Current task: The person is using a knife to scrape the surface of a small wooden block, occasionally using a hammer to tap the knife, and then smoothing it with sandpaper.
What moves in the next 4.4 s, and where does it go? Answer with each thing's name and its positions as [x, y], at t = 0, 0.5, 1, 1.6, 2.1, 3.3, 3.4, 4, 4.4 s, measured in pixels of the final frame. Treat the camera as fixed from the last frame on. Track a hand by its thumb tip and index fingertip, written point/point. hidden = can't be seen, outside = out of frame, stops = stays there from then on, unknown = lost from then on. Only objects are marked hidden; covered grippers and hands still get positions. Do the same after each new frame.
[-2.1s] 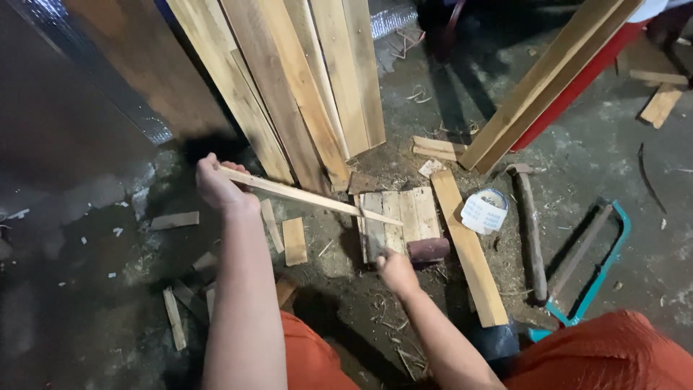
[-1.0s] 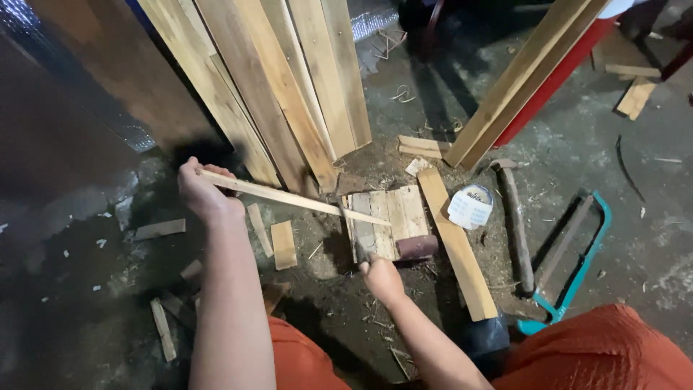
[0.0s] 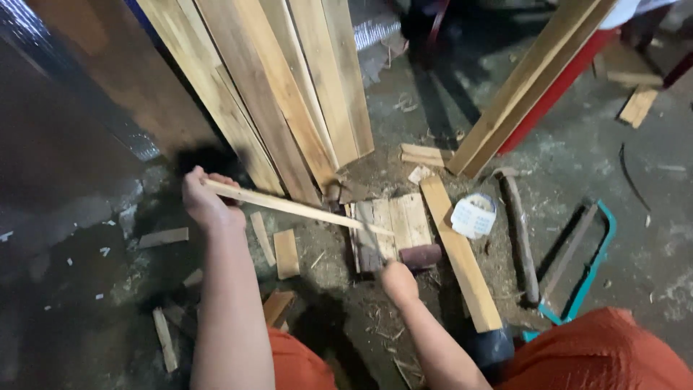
thin pointed wooden strip: [298, 209] [297, 206] [294, 208] [292, 211] [287, 206] [286, 209] stops
long dark-bladed knife: [371, 233] [380, 233] [370, 233] [372, 234] [378, 233] [359, 229] [379, 231] [381, 234] [388, 230]
left hand: [196, 166]/[200, 176] [199, 164]/[204, 174] [194, 164]/[197, 173] [186, 172]/[190, 180] [184, 166]/[189, 174] [176, 169]/[182, 181] [174, 171]/[181, 181] [176, 174]/[182, 183] [174, 176]/[180, 187]
right hand: [383, 270]/[389, 267] [391, 273]/[396, 275] [379, 267]/[382, 268] [386, 270]/[389, 270] [387, 269]/[392, 269] [376, 271]/[382, 269] [392, 266]/[395, 268] [390, 270]/[398, 271] [398, 267]/[403, 270]

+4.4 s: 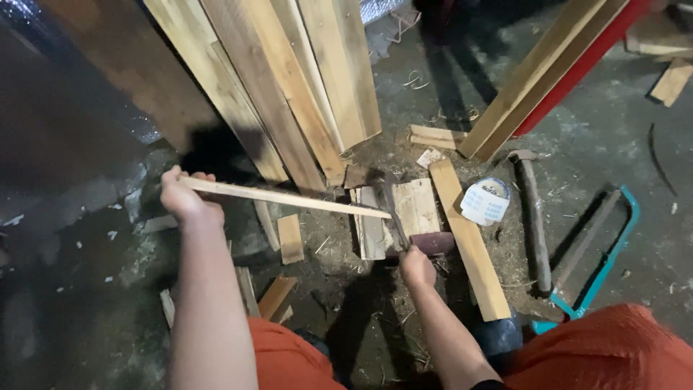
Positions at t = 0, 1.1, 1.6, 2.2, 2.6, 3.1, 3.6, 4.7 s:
thin pointed wooden strip: [286, 198] [304, 192] [306, 195] [306, 195] [306, 196] [305, 195] [299, 191] [296, 195]
long dark-bladed knife: [394, 217] [343, 221] [360, 221] [336, 219] [362, 224] [368, 223] [374, 222] [330, 217]
left hand: [171, 164]/[178, 175] [200, 143]/[208, 152] [199, 146]/[205, 156] [205, 143]/[210, 154] [200, 148]/[212, 157] [202, 147]/[207, 157] [189, 145]/[196, 154] [184, 158]/[191, 164]
right hand: [404, 254]/[409, 258] [356, 250]/[360, 249] [368, 253]/[373, 253] [358, 255]/[360, 243] [380, 257]/[379, 246] [385, 256]/[385, 254] [390, 257]/[389, 257] [366, 260]/[365, 249]

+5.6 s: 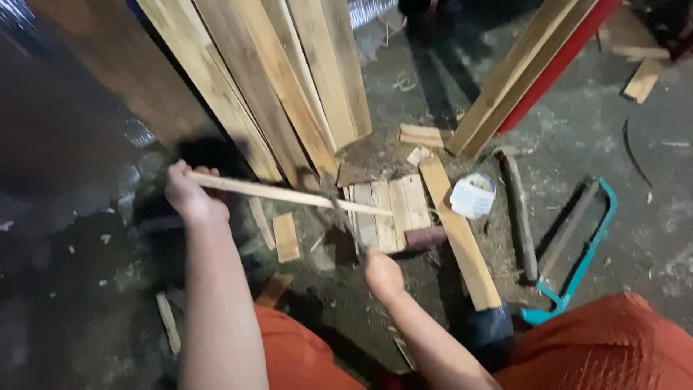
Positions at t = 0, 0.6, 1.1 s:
long dark-bladed knife: [344, 220] [378, 225] [375, 227]
right hand: [371, 259]/[374, 260] [395, 262]/[397, 263] [387, 261]/[391, 266]

